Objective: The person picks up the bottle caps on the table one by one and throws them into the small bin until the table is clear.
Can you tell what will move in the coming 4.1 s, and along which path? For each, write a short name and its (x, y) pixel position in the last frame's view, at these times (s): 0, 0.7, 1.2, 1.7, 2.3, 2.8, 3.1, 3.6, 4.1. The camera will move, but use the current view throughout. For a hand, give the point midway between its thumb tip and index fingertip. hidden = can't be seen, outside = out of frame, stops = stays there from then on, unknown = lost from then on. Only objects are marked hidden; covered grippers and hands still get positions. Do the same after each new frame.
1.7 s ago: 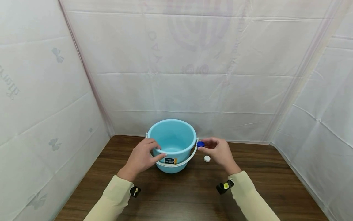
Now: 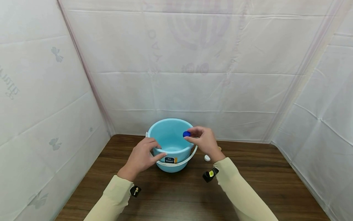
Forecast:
right hand: (181, 135) (178, 134) (176, 135) (177, 132) (180, 131) (186, 131) (190, 132) (196, 135) (200, 140)

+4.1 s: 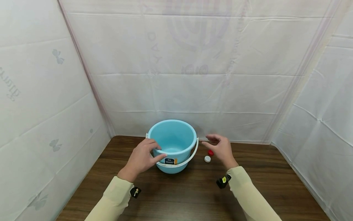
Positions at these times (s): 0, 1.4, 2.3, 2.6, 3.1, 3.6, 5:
right hand: (200, 141) (203, 150) (203, 156) (203, 158) stops

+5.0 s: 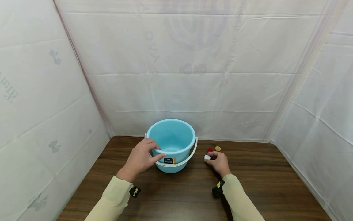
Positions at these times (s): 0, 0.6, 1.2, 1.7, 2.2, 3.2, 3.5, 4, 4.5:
white bottle cap: (207, 157) (208, 157) (206, 153) (206, 148) (205, 143) (194, 135) (189, 133) (184, 132) (181, 132)
right hand: (202, 158) (203, 158) (201, 153) (201, 149) (200, 144) (189, 136) (184, 134) (178, 133) (175, 133)

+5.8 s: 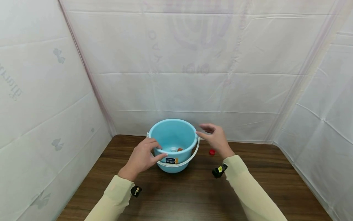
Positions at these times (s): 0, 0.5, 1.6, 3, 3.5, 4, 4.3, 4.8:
right hand: (194, 130) (201, 133) (208, 145) (207, 152) stops

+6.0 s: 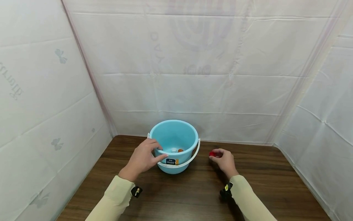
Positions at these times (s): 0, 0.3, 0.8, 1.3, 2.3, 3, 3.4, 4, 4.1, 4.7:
red bottle cap: (212, 154) (212, 154) (212, 152) (213, 148) (202, 140) (193, 134) (188, 133) (183, 133) (183, 133) hidden
right hand: (207, 155) (207, 155) (206, 154) (207, 150) (197, 141) (188, 135) (183, 133) (178, 134) (178, 134) (179, 131)

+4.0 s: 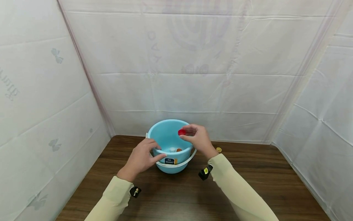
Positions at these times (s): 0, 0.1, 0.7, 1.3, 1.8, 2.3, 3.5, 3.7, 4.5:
right hand: (177, 133) (176, 133) (177, 131) (184, 130) (193, 131) (201, 133) (211, 144) (212, 145) (215, 149)

